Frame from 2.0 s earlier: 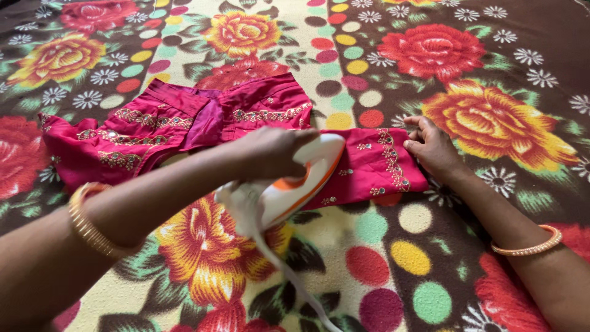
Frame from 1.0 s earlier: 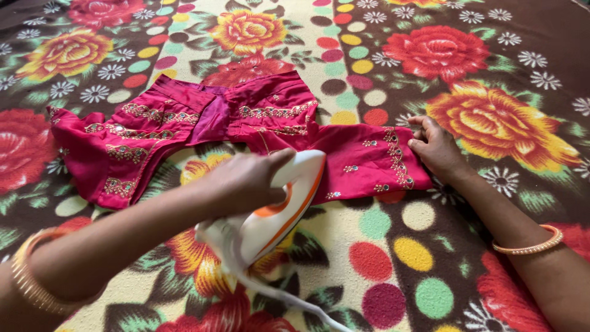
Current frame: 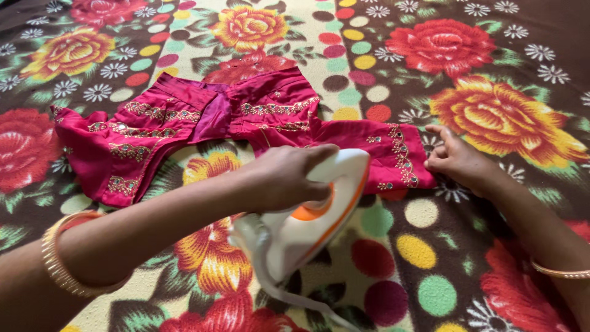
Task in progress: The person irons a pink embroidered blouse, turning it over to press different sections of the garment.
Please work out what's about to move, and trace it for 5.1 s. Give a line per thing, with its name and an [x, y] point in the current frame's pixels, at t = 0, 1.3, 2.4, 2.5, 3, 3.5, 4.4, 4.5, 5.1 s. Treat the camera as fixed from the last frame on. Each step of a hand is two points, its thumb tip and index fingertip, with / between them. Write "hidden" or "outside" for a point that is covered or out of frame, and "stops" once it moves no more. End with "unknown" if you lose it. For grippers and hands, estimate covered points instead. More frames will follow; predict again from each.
white and orange iron: [309, 207] [388, 228] [433, 183] [448, 201] [373, 171] [371, 200] [330, 226] [331, 235] [369, 231]
left hand: [327, 193]/[333, 145] [421, 148]/[420, 161] [319, 148]/[317, 121] [307, 140]/[309, 116] [306, 135]/[319, 116] [303, 137]/[316, 115] stops
right hand: [428, 164]/[428, 131] [425, 179]/[406, 164] [431, 159]/[430, 123] [443, 177]/[438, 138] [373, 143]/[372, 108] [371, 166]/[371, 130] [338, 201]/[339, 152] [340, 206]/[343, 157] [367, 215]/[358, 167]

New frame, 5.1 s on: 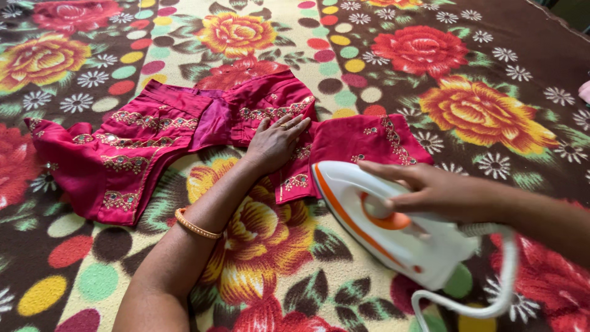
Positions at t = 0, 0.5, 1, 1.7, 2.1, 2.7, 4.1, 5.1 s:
white and orange iron: [392, 219] [498, 196] [457, 122] [533, 140] stops
pink embroidered blouse: [229, 131] [229, 131] [229, 131] [233, 133] [230, 141] [244, 187] [230, 196] [235, 200]
left hand: [298, 141]/[306, 118] [295, 141]/[304, 118] [294, 139]/[303, 116] [288, 219]/[291, 189] [271, 173]/[271, 169] [270, 138]/[262, 108] [289, 149]/[291, 143] [329, 193]/[318, 193]
right hand: [378, 208]/[361, 164] [490, 202]/[477, 162] [437, 121]/[427, 90] [471, 148]/[456, 134] [418, 141]/[415, 135] [386, 83]/[389, 75] [422, 107]/[420, 104] [378, 137]/[362, 135]

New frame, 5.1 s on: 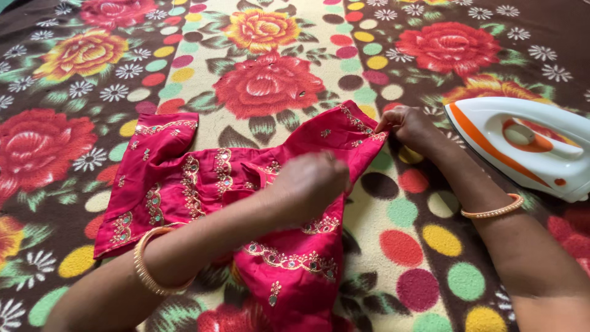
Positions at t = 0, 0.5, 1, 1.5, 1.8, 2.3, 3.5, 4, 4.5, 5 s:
pink embroidered blouse: [249, 189] [250, 197] [240, 112] [249, 154] [255, 160] [235, 98] [262, 138] [254, 156] [261, 156] [264, 155]
left hand: [339, 187]/[328, 187] [270, 170]/[257, 142] [189, 68]/[184, 54] [275, 186]/[283, 176] [262, 97]/[252, 73] [197, 68]/[198, 53] [214, 164]/[218, 150] [335, 141]/[320, 129] [356, 144]/[327, 122] [342, 139]/[328, 126]
right hand: [397, 136]/[379, 133] [370, 124]/[373, 97] [363, 49]/[351, 43] [395, 96]/[381, 98] [349, 114]/[356, 101] [392, 81]/[387, 76] [441, 54]/[428, 46] [415, 56]/[408, 52] [413, 50]/[410, 47] [422, 53]/[417, 47]

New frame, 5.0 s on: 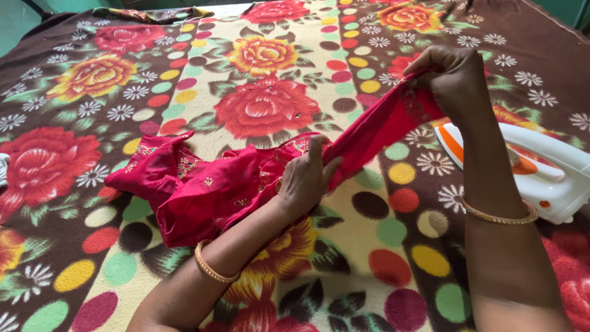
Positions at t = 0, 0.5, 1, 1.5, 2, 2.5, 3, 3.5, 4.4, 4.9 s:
pink embroidered blouse: [258, 175] [269, 165] [157, 134] [246, 181] [250, 183] [254, 176] [254, 176] [252, 175] [247, 175] [247, 175]
left hand: [337, 159]/[323, 146] [308, 127]/[301, 128] [206, 103]/[195, 102] [316, 202]/[313, 199] [324, 210]/[323, 198] [323, 228]/[333, 192] [325, 227]/[333, 191] [324, 226]/[336, 195] stops
right hand: [412, 78]/[407, 73] [411, 69]/[406, 61] [319, 36]/[321, 44] [427, 140]/[419, 141] [406, 171]/[410, 159] [414, 134]/[417, 120] [366, 110]/[363, 110] [286, 119]/[287, 114] [380, 150]/[378, 130] [509, 149]/[504, 124]

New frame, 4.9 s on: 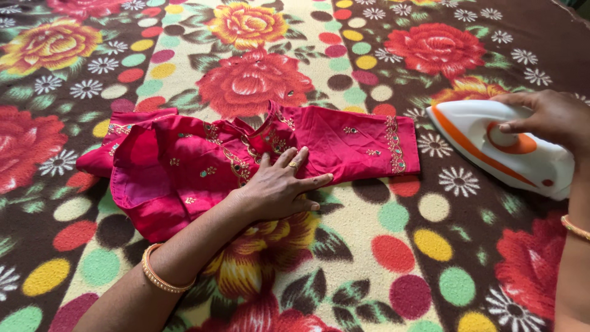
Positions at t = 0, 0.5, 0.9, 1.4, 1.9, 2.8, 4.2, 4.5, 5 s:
white and orange iron: [505, 148] [429, 157] [411, 157] [414, 159] [438, 159] [396, 178] [323, 130] [339, 153] [373, 189]
left hand: [318, 209]/[331, 176] [312, 206]/[325, 174] [302, 204]/[304, 174] [292, 194]/[298, 177] [293, 193]/[299, 177] [290, 193]/[296, 178] [289, 196]/[304, 177] stops
right hand: [499, 128]/[494, 103] [419, 157]/[406, 129] [399, 156]/[382, 130] [401, 160]/[385, 135] [421, 158]/[408, 132] [384, 164]/[365, 135] [310, 100]/[313, 91] [322, 116]/[317, 106] [358, 162]/[334, 135]

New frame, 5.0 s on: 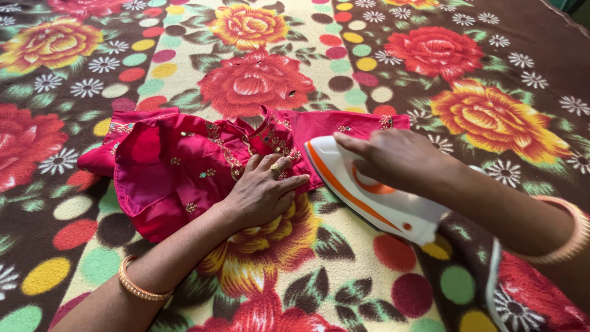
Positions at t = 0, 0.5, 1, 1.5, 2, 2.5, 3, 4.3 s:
white and orange iron: [376, 187] [317, 129] [411, 195] [398, 190] [340, 147] [333, 149] [343, 158] [442, 187]
left hand: [292, 197]/[306, 178] [292, 196]/[307, 178] [293, 197]/[308, 179] [293, 196]/[307, 178] [292, 196]/[306, 177] [290, 196]/[305, 178] [291, 196]/[306, 178] [320, 148]/[313, 124]
right hand: [360, 161]/[337, 136] [305, 103]/[306, 92] [400, 169]/[370, 146] [389, 166]/[360, 142] [330, 122]/[315, 105] [316, 122]/[303, 103] [327, 124]/[313, 110] [435, 166]/[401, 139]

